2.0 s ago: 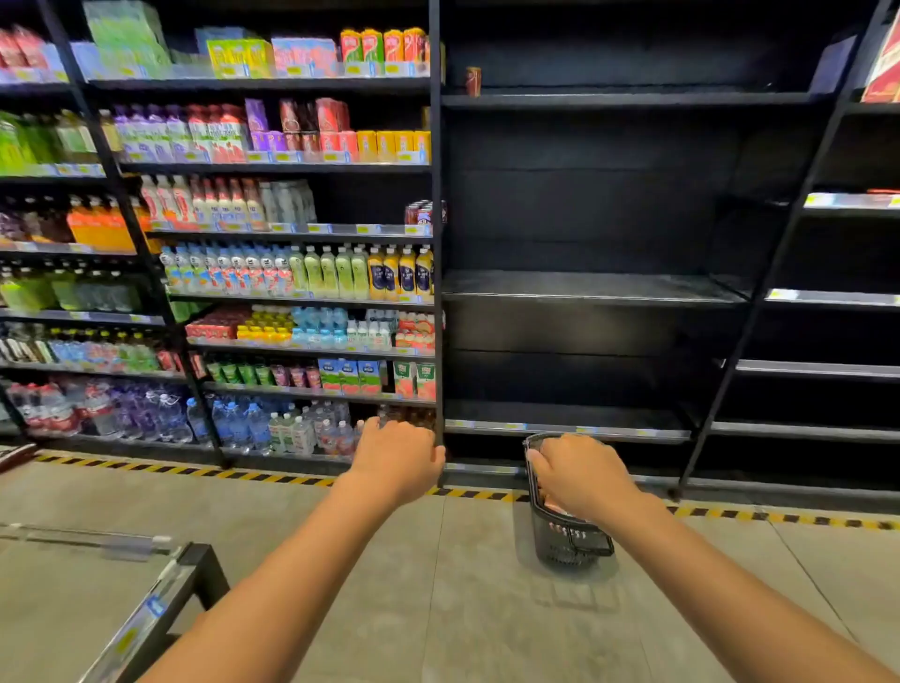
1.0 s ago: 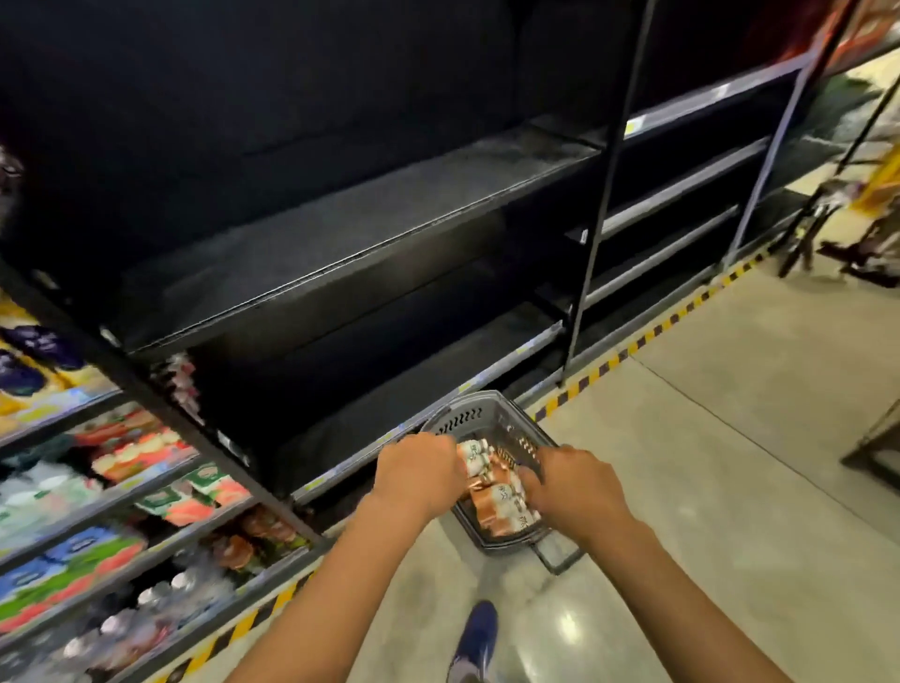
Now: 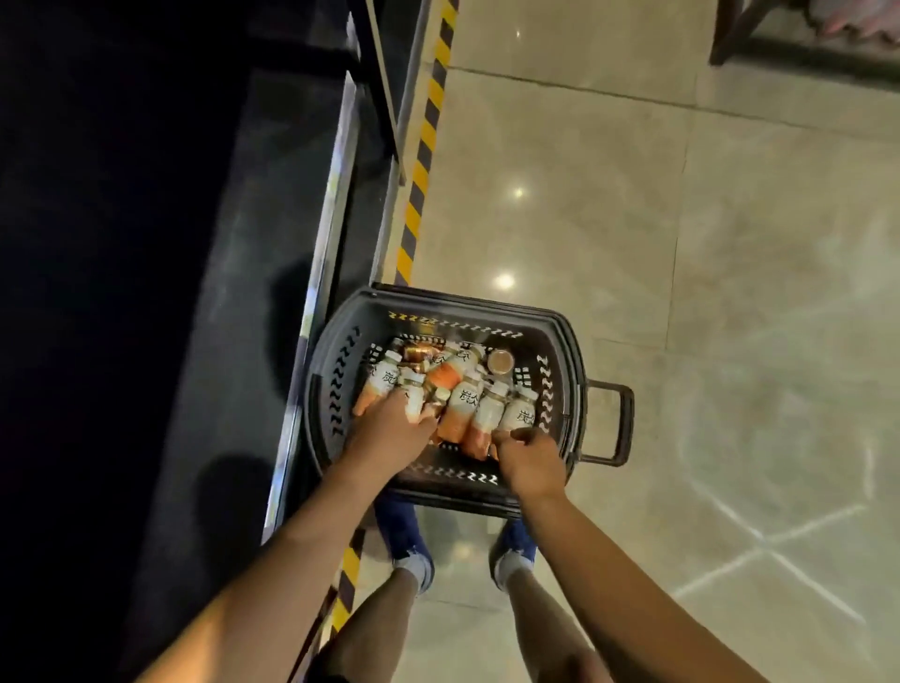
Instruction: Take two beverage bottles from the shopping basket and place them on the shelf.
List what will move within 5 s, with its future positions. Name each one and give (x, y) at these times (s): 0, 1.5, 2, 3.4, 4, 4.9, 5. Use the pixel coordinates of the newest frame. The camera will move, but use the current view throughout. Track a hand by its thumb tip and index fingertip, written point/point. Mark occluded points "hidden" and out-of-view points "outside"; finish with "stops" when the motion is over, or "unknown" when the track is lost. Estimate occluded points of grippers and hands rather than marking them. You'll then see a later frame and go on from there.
white and orange Tanbing coffee bottle: (411, 399) (419, 378) hidden hidden hidden hidden hidden
white and orange Tanbing coffee bottle: (516, 418) (504, 383) hidden hidden hidden hidden hidden
left hand: (435, 416)/(414, 415) (446, 364)/(423, 352) unknown
right hand: (499, 428)/(505, 438) (482, 371)/(493, 366) unknown

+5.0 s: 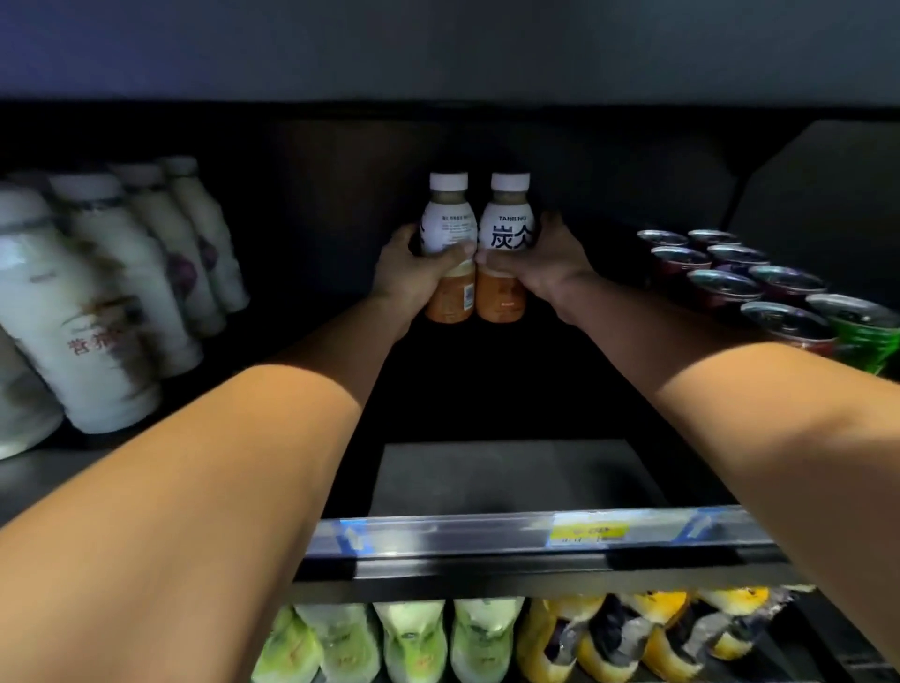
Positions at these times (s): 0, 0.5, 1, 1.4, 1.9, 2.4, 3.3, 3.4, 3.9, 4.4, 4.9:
left hand: (473, 242)/(436, 234) (467, 238)/(423, 239) (462, 238)/(428, 246) (692, 500)/(631, 563) unknown
right hand: (475, 255)/(518, 227) (472, 250)/(510, 226) (497, 228)/(525, 235) (793, 455)/(880, 556) unknown

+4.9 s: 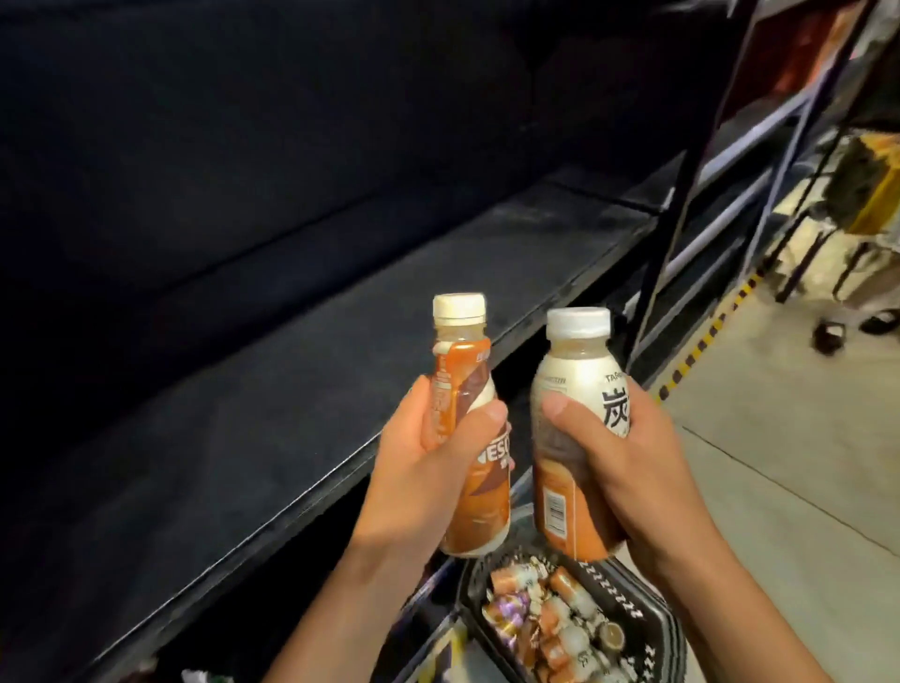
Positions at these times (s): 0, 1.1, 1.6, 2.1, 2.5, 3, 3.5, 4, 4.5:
slim brown Nescafe bottle: (468, 425) hidden hidden hidden hidden outside outside outside outside
white and orange Tanbing coffee bottle: (579, 434) hidden hidden hidden outside outside outside outside outside

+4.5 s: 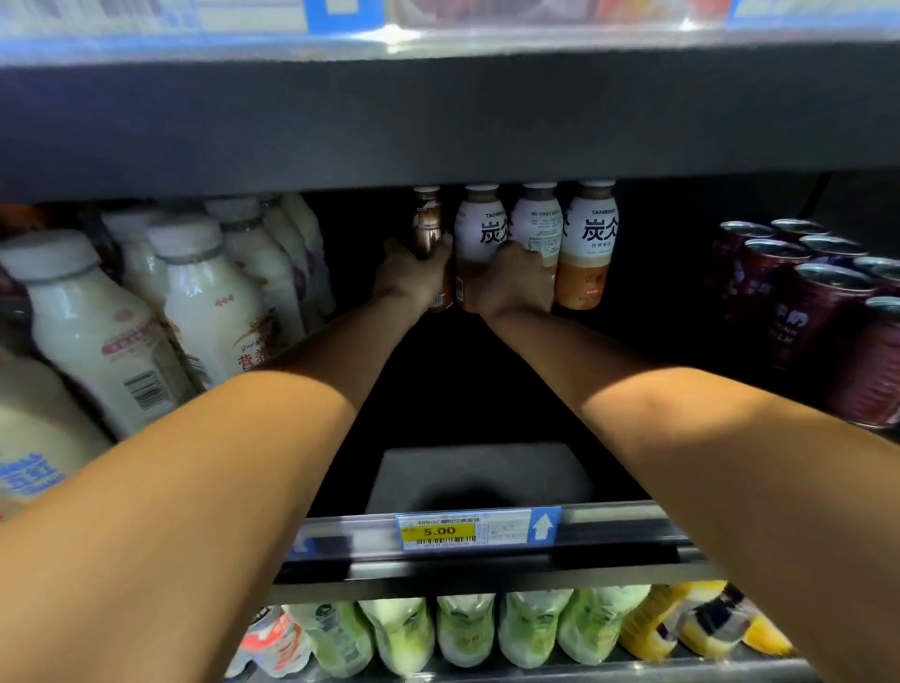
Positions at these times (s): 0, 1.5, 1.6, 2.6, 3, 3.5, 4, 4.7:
left hand: (444, 236)/(409, 247) outside outside outside outside outside outside outside

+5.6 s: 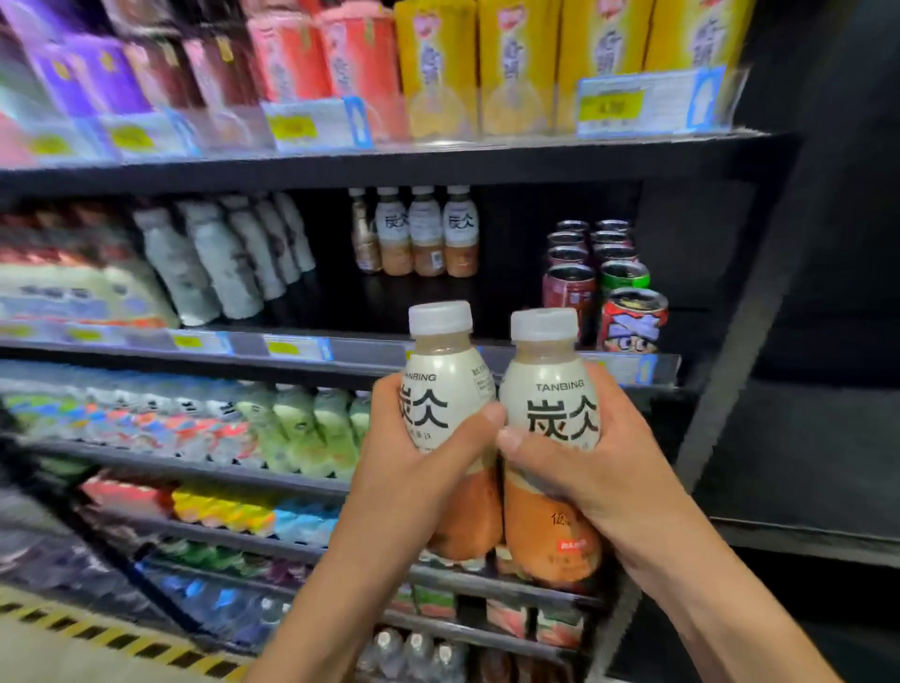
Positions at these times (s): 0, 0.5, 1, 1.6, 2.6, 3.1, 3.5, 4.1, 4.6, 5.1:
white and orange Tanbing coffee bottle: (450, 430) (349, 303) (389, 257) (407, 247) (418, 241) (412, 237) stops
white and orange Tanbing coffee bottle: (550, 444) (409, 303) (434, 256) (444, 247) (456, 241) stops
left hand: (515, 416)/(453, 381) (358, 286)/(374, 290) (402, 246)/(404, 237) (424, 252)/(421, 232) (433, 242)/(426, 230) (416, 239)/(412, 238) (437, 296)/(392, 315) outside outside outside
right hand: (502, 447)/(521, 381) (370, 282)/(396, 271) (411, 245)/(422, 230) (418, 247)/(452, 228) (431, 246)/(469, 230) (442, 232)/(470, 244) (474, 303)/(468, 318) outside outside outside

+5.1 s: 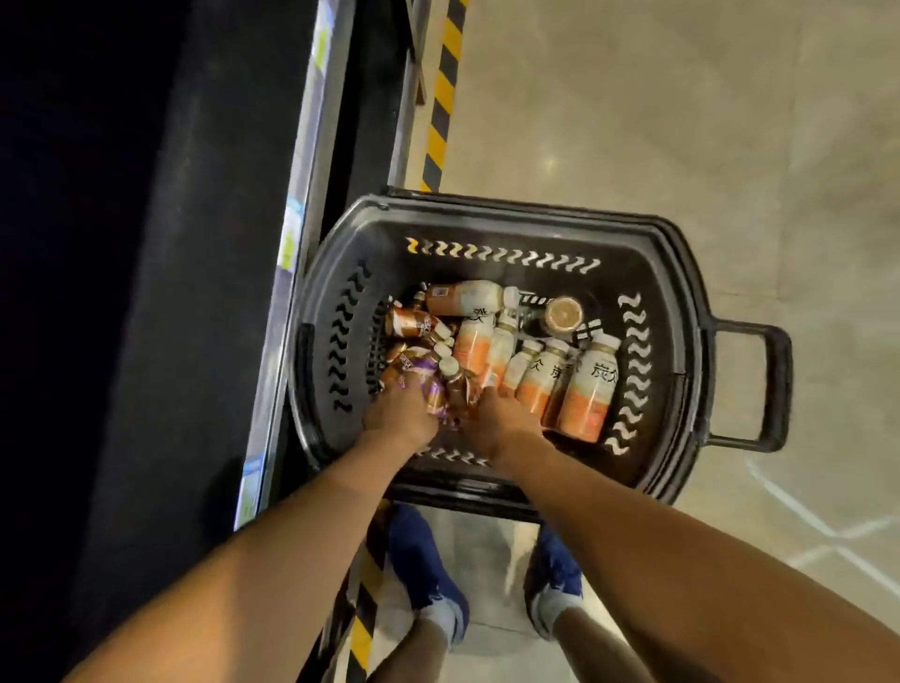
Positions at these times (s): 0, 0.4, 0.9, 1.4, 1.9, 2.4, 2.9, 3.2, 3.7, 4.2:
slim purple and brown Nescafe bottle: (419, 372) (423, 362) (434, 351) hidden hidden hidden hidden hidden hidden hidden
slim brown Nescafe bottle: (457, 387) (454, 383) (501, 334) hidden hidden hidden hidden hidden hidden hidden
left hand: (439, 416)/(416, 379) (440, 385)/(405, 351) (468, 348)/(444, 332) unknown
right hand: (459, 431)/(481, 397) (445, 398)/(473, 378) (469, 351)/(482, 335) unknown

